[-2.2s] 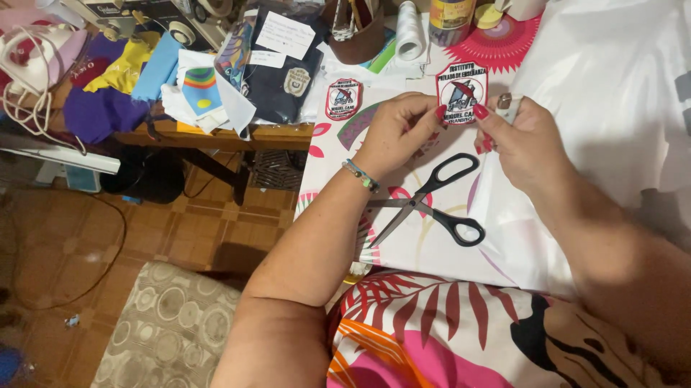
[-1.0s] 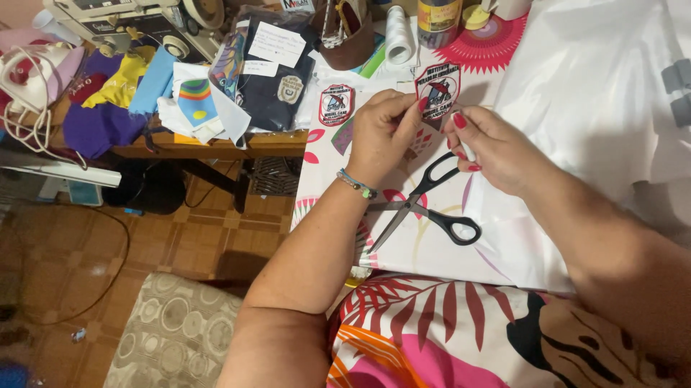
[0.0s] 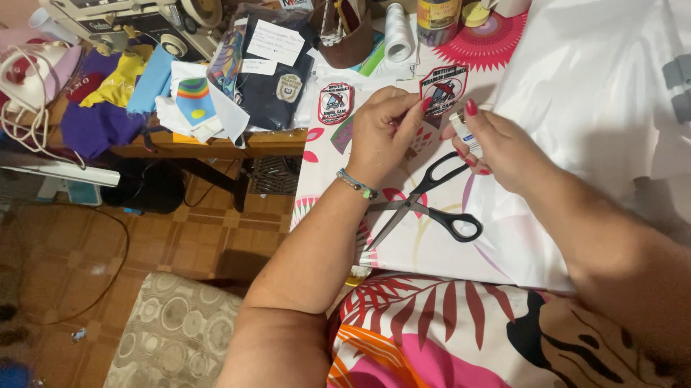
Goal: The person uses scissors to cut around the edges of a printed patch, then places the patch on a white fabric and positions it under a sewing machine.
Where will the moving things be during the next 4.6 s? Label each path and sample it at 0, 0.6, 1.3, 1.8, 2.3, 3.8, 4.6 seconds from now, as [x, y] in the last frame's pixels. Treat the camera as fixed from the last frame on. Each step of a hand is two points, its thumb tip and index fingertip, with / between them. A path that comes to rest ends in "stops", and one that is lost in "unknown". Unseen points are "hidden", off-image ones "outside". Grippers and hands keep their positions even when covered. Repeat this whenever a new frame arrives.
red-bordered embroidered patch: [444, 91] [434, 83] [446, 82] [430, 95] [444, 137] hidden [455, 146]
white lighter: [466, 135] [471, 136] [474, 132] [450, 145] [459, 156] stops
left hand: [423, 104]/[426, 100] [422, 103]/[424, 101] [421, 103]/[421, 110] [408, 105]/[406, 116] [422, 118]/[418, 120] outside outside
right hand: [468, 99]/[450, 141] [461, 108]/[455, 121] [473, 97]/[455, 132] [435, 151]/[435, 137] [678, 227]/[677, 194] outside outside

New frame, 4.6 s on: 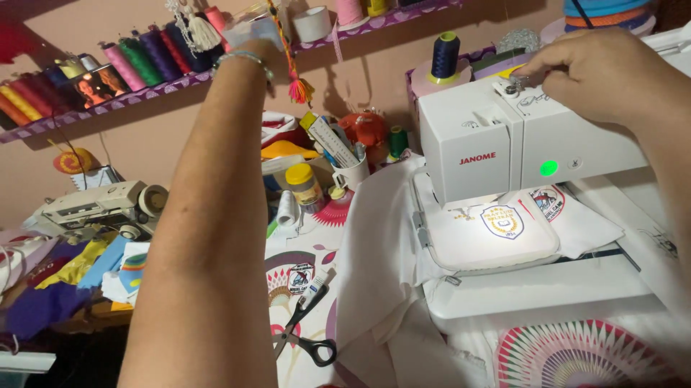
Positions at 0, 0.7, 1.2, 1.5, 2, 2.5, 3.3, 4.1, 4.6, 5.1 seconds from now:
left hand: [285, 85]/[276, 71] [471, 65]/[475, 71] [446, 66]/[450, 76] [438, 93]/[441, 93] [532, 173]/[525, 174] [486, 261]/[485, 227] [466, 88]/[463, 81] [473, 283]/[499, 269] [474, 287]/[500, 272] [448, 277]/[468, 263]
right hand: [553, 76]/[520, 73] [552, 80]/[519, 75] [553, 76]/[518, 73] [554, 77]/[520, 72] [551, 77]/[516, 72] [552, 80]/[518, 75] [550, 78]/[518, 66] [539, 239]/[509, 229] [540, 233]/[496, 235] [550, 214]/[476, 212]

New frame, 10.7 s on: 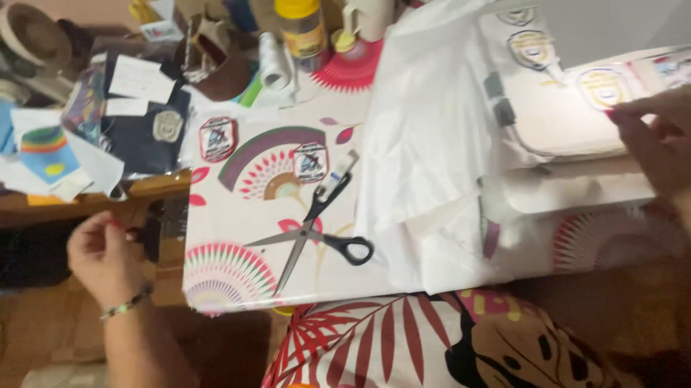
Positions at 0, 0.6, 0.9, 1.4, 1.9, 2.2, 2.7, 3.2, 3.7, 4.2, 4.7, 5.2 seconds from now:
left hand: [110, 225]/[108, 217] [555, 111]/[538, 99] [563, 100]/[548, 74] [557, 103]/[546, 79] [580, 115]/[589, 73] [586, 111]/[578, 72] [574, 118]/[568, 85] [565, 122]/[559, 100] [563, 114]/[550, 81] [566, 118]/[558, 74] stops
right hand: [618, 111]/[611, 109] [607, 86]/[604, 89] [596, 87]/[600, 87] [585, 90]/[591, 93] [581, 114]/[592, 111] [591, 113]/[599, 117] [617, 100]/[621, 118] [615, 83]/[617, 84] [599, 87]/[599, 86] [595, 88]/[600, 98] [596, 86]/[594, 90] [596, 85]/[599, 96]

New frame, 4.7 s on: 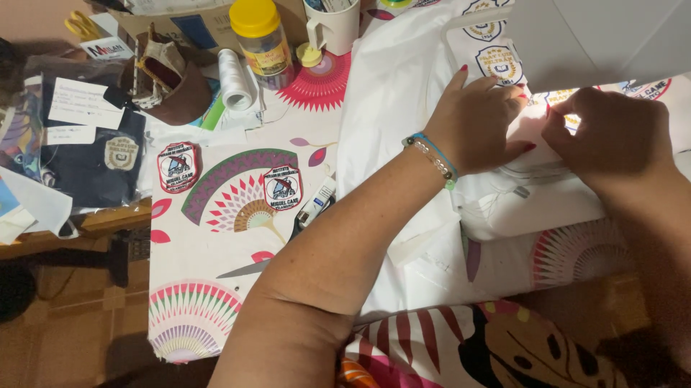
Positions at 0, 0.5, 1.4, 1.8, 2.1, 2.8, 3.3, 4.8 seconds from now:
right hand: [558, 116]/[556, 117] [558, 114]/[560, 123] [559, 119]/[560, 134] [559, 117]/[554, 121] [559, 117]/[557, 129] [555, 114]/[553, 115] [549, 119]/[556, 124] [553, 119]/[557, 138]

